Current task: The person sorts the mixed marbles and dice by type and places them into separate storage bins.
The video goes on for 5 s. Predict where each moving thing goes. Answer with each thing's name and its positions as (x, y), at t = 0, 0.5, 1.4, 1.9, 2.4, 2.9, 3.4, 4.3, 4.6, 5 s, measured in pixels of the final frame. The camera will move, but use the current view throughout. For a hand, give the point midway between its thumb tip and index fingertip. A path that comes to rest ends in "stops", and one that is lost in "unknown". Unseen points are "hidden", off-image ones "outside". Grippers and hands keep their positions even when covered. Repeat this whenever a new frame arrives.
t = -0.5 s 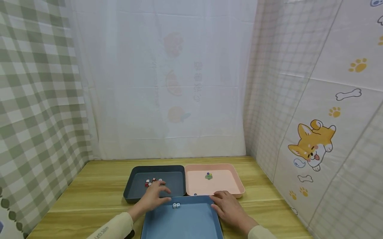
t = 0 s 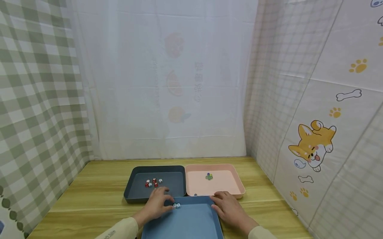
white die: (175, 206) (175, 207) (174, 202) (167, 191) (160, 182) stops
left hand: (177, 209) (178, 211) (177, 207) (170, 195) (163, 186) (162, 184) (163, 180) (166, 179) (172, 184) (178, 193)

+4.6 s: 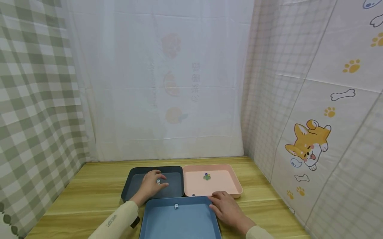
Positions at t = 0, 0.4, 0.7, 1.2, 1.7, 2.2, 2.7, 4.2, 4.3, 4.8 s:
white die: (177, 206) (177, 206) (177, 206) (177, 206) (177, 208) (177, 209) (177, 209) (170, 192) (168, 189) (160, 182)
left hand: (170, 184) (176, 193) (177, 199) (179, 209) (180, 212) (180, 213) (180, 213) (173, 195) (171, 192) (163, 184)

